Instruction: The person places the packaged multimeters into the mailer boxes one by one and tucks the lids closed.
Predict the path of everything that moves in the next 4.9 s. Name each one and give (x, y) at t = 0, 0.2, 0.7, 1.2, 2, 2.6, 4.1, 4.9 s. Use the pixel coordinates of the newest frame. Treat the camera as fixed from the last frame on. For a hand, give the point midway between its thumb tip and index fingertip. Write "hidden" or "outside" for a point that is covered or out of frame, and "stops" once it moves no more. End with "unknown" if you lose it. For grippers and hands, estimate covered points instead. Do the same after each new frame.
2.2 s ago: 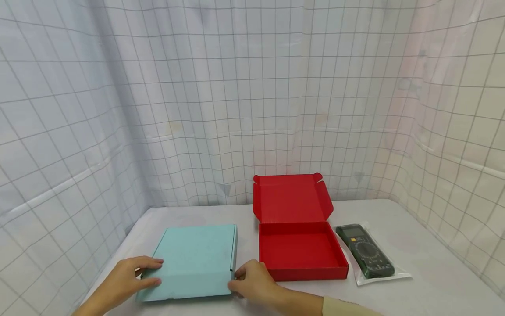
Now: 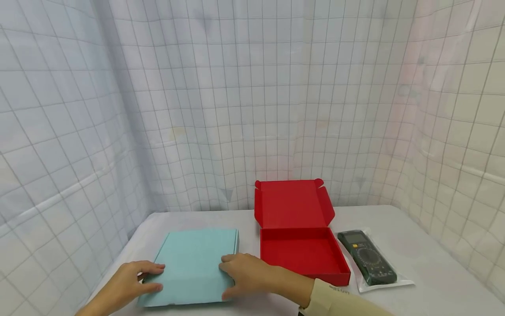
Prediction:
light blue mailer box: (195, 264) (195, 266) (195, 263) (196, 263) (195, 260) (195, 260) (189, 243) (181, 233)
left hand: (156, 279) (155, 281) (154, 282) (154, 283) (155, 284) (155, 283) (145, 252) (140, 240)
right hand: (213, 282) (213, 282) (214, 278) (214, 278) (214, 275) (214, 276) (216, 256) (204, 240)

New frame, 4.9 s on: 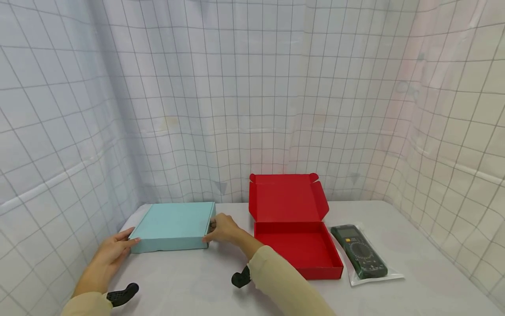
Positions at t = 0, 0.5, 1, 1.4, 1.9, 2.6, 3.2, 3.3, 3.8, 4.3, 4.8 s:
left hand: (130, 232) (128, 230) (128, 227) (134, 213) (151, 202) (184, 203) (209, 210) (213, 212) (228, 221) (237, 230) (243, 240)
right hand: (197, 233) (195, 229) (197, 228) (202, 215) (211, 205) (233, 197) (251, 196) (254, 195) (267, 197) (280, 199) (292, 202)

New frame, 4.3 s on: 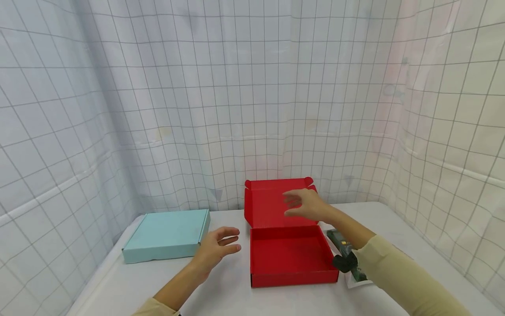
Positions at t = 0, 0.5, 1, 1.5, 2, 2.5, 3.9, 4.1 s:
multimeter in plastic bag: (347, 250) (347, 250) (347, 250) (347, 250) (347, 250) (353, 251) (363, 242) (364, 239)
left hand: (233, 237) (240, 247) (246, 258) stops
right hand: (275, 204) (287, 206) (304, 209) (320, 219) (334, 233) (340, 244) (354, 239) (356, 234)

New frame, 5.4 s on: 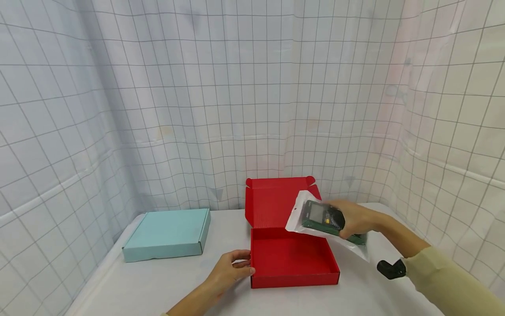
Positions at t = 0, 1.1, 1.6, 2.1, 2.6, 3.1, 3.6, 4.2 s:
multimeter in plastic bag: (331, 223) (305, 239) (297, 247) (292, 250) (291, 252) (291, 256) stops
right hand: (321, 222) (295, 239) (288, 246) (282, 249) (279, 252) (281, 256) (280, 252) (284, 238)

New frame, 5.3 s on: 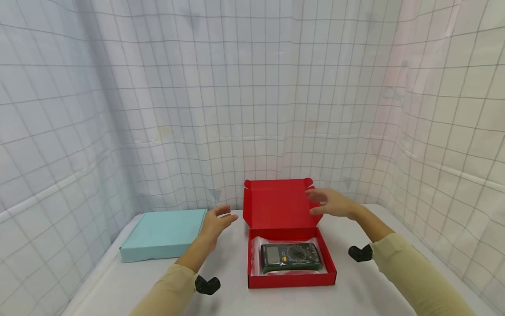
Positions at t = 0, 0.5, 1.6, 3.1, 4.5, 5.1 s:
red mailer box: (286, 234) (286, 234) (287, 235) (289, 231) (292, 235) (293, 243)
left hand: (226, 211) (230, 206) (244, 207) (246, 213) (247, 224) (247, 230)
right hand: (299, 202) (310, 196) (303, 204) (307, 211) (307, 220) (310, 228)

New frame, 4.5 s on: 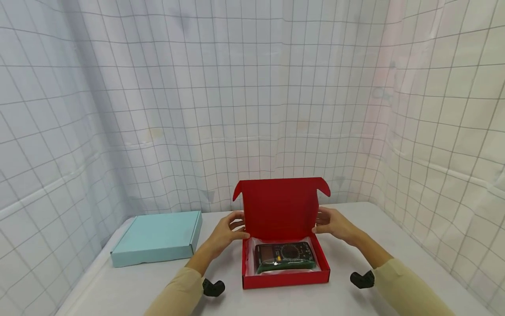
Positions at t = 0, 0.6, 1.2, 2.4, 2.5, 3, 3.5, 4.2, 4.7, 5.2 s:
red mailer box: (282, 233) (284, 241) (284, 243) (285, 252) (285, 253) (286, 251) (285, 253) (285, 255) stops
left hand: (241, 224) (240, 230) (238, 231) (237, 234) (237, 235) (238, 238) (238, 237) (238, 243) (240, 248) (240, 250)
right hand: (300, 219) (303, 227) (306, 228) (312, 231) (312, 234) (313, 237) (314, 234) (313, 242) (312, 246) (312, 249)

